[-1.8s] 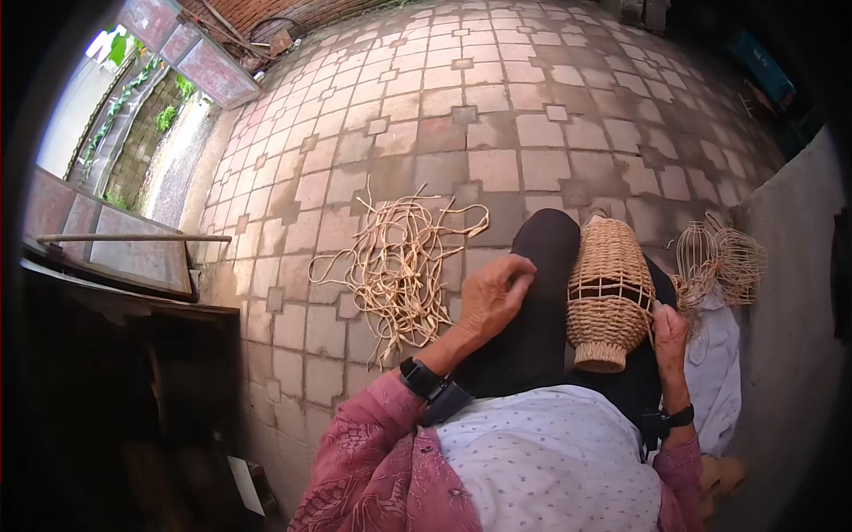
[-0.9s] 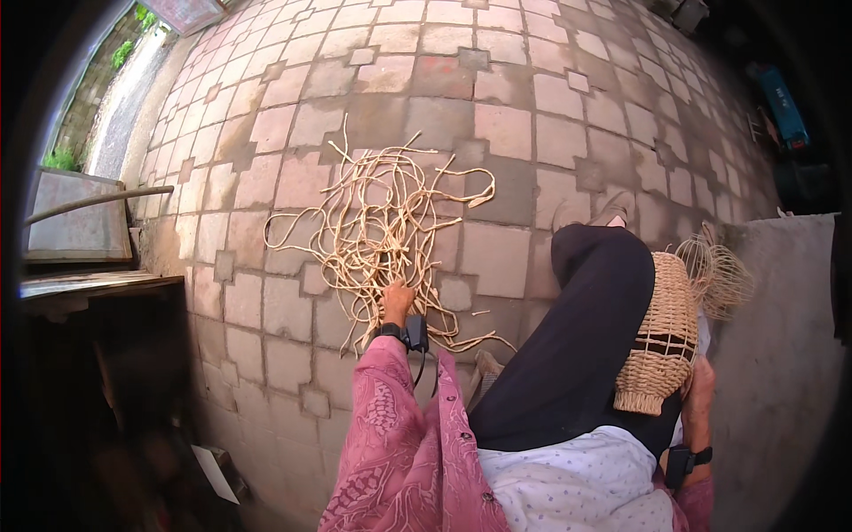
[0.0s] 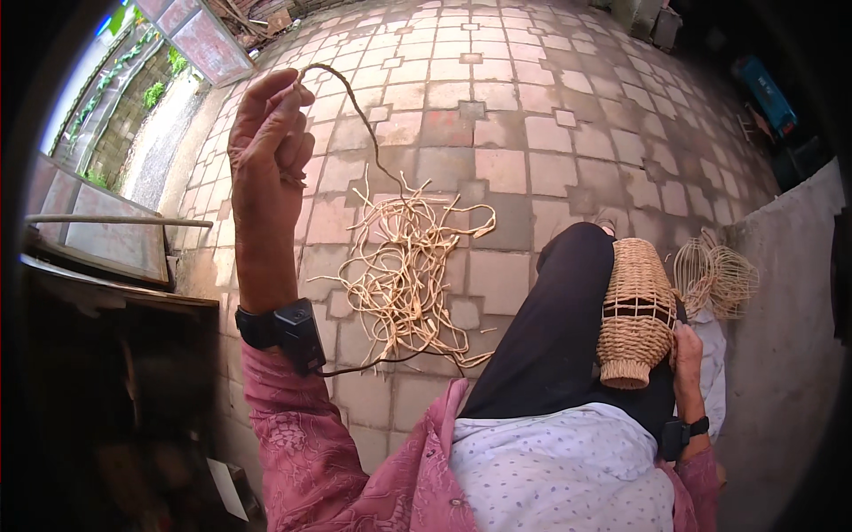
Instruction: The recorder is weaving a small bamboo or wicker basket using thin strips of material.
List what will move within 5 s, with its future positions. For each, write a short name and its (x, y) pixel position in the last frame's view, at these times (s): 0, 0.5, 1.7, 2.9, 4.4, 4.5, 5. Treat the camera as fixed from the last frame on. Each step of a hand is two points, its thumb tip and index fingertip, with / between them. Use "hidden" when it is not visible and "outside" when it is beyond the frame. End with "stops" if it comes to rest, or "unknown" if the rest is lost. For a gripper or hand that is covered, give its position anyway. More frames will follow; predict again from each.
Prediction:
small woven wicker basket: (636, 311) (644, 317) (644, 317) (644, 317) (638, 315) (637, 313) (653, 313)
thin wicker weaving strip: (365, 122) (644, 183) (737, 365) (692, 367) (698, 279) stops
left hand: (286, 99)/(289, 71) (619, 139)/(654, 107) (691, 326)/(689, 323) (682, 355)/(670, 358) (618, 304)/(613, 284) (616, 299)/(610, 278) (664, 347)/(682, 344)
right hand: (680, 322)/(679, 344) (727, 304)/(731, 289) (767, 405)/(764, 408) (677, 378)/(684, 377) (695, 326)/(691, 328) (691, 336)/(688, 337) (655, 340)/(654, 339)

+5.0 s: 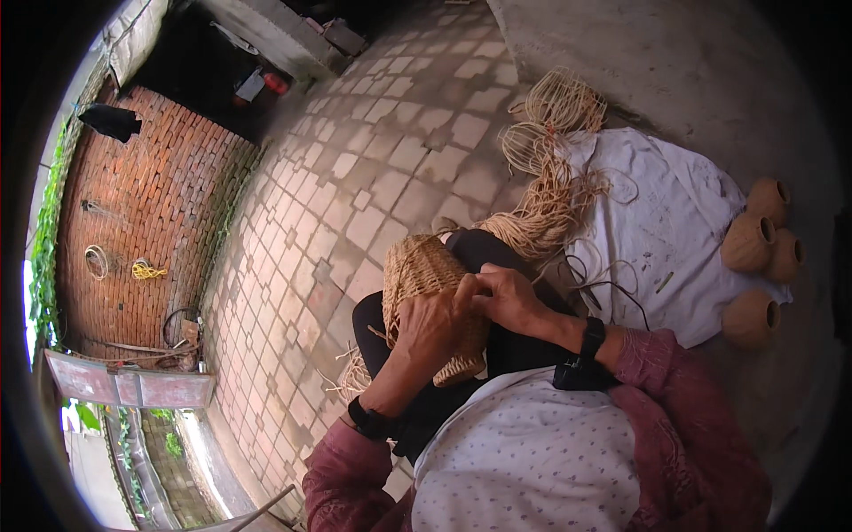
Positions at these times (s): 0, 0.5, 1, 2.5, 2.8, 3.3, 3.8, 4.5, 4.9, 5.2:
small woven wicker basket: (431, 301) (428, 301) (430, 315) (420, 320) (419, 318) (422, 320) (417, 323) (423, 322) (420, 326) (412, 330)
thin wicker weaving strip: (426, 241) (422, 241) (430, 295) (440, 302) (429, 296) (424, 308) (414, 311) (416, 308) (434, 303) (429, 305)
left hand: (460, 309)/(470, 287) (459, 295)/(462, 272) (422, 300)/(410, 270) (425, 319)/(427, 292) (425, 315)/(421, 277) (401, 321)/(394, 300) (398, 334)/(401, 321) (415, 318)/(410, 303) (433, 318)/(428, 308) (427, 312)/(422, 305)
right hand: (474, 298)/(478, 295) (465, 301)/(468, 301) (445, 296)/(447, 299) (451, 304)/(454, 305) (443, 303)/(444, 302) (439, 284)/(442, 280) (427, 282)/(421, 278) (409, 299)/(417, 288) (437, 297)/(434, 289) (432, 298)/(430, 290)

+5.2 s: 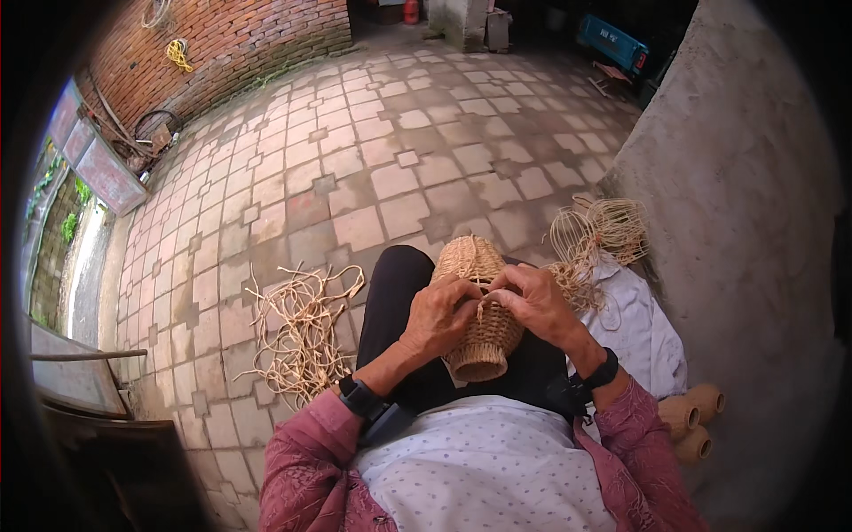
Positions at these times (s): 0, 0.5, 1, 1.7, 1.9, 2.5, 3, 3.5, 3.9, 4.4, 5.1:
thin wicker weaving strip: (485, 298) (490, 287) (536, 314) (483, 296) (483, 296) (549, 315) (492, 285) (501, 285) (480, 285) (482, 284) (479, 296)
right hand: (499, 294)/(499, 287) (496, 275)/(505, 287) (546, 366)/(540, 361) (490, 292)/(494, 300) (489, 296)/(493, 299) (476, 317)/(476, 307) (513, 286)/(511, 276) (516, 265)/(529, 275) (505, 271)/(505, 277) (498, 282)/(499, 282) (490, 298)/(492, 292)

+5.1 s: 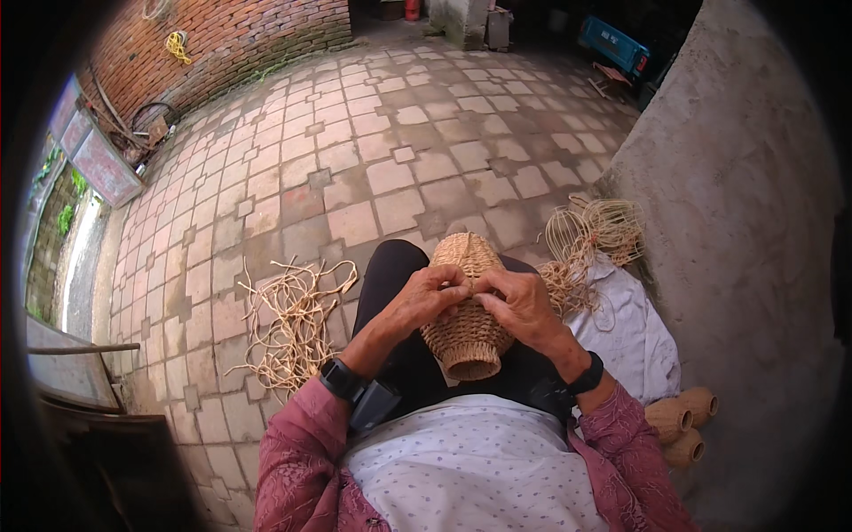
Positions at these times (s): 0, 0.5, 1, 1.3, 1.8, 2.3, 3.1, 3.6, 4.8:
right hand: (483, 296)/(485, 290) (486, 293)/(491, 286) (490, 293)/(485, 285) (489, 298)/(486, 291) (489, 296)/(491, 286) (482, 288)/(484, 279) (484, 277)/(488, 265) (482, 285)/(486, 275) (481, 269)/(488, 278)

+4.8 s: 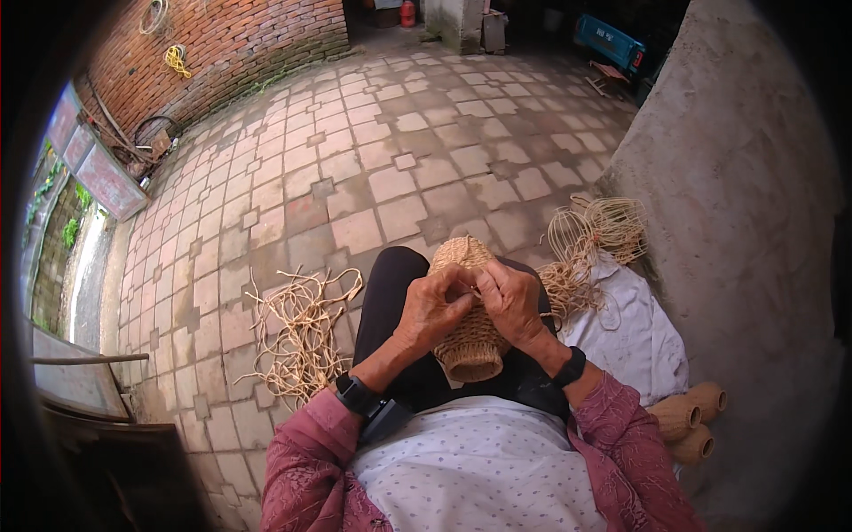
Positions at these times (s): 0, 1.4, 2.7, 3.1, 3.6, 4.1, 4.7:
right hand: (479, 272)/(486, 281) (483, 295)/(479, 291) (482, 296)/(486, 288) (484, 290)/(481, 284) (476, 298)/(481, 293) (478, 297)/(482, 292) (483, 294)/(478, 288)

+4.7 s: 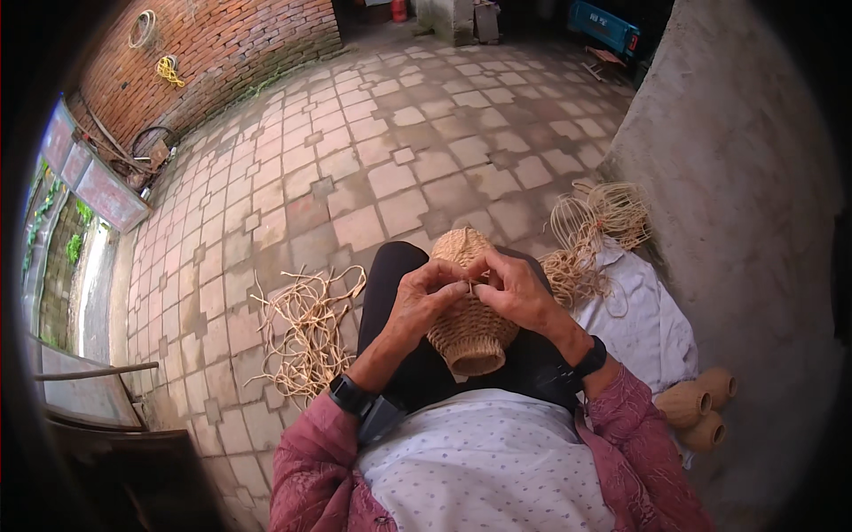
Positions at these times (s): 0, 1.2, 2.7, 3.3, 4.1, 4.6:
small woven wicker basket: (470, 305) (478, 302) (486, 295) (474, 296) (482, 296) (478, 261)
thin wicker weaving strip: (471, 287) (483, 276) (503, 293) (530, 314) (531, 304) (508, 259)
left hand: (465, 282)/(463, 279) (461, 280)/(459, 282) (437, 285)/(437, 274) (421, 294)/(415, 283) (499, 292)/(504, 277) (454, 291)/(451, 274)
right hand: (482, 286)/(477, 280) (501, 275)/(501, 261) (539, 301)/(542, 288) (563, 322)/(559, 330) (557, 318)/(549, 325) (560, 242)/(541, 232)

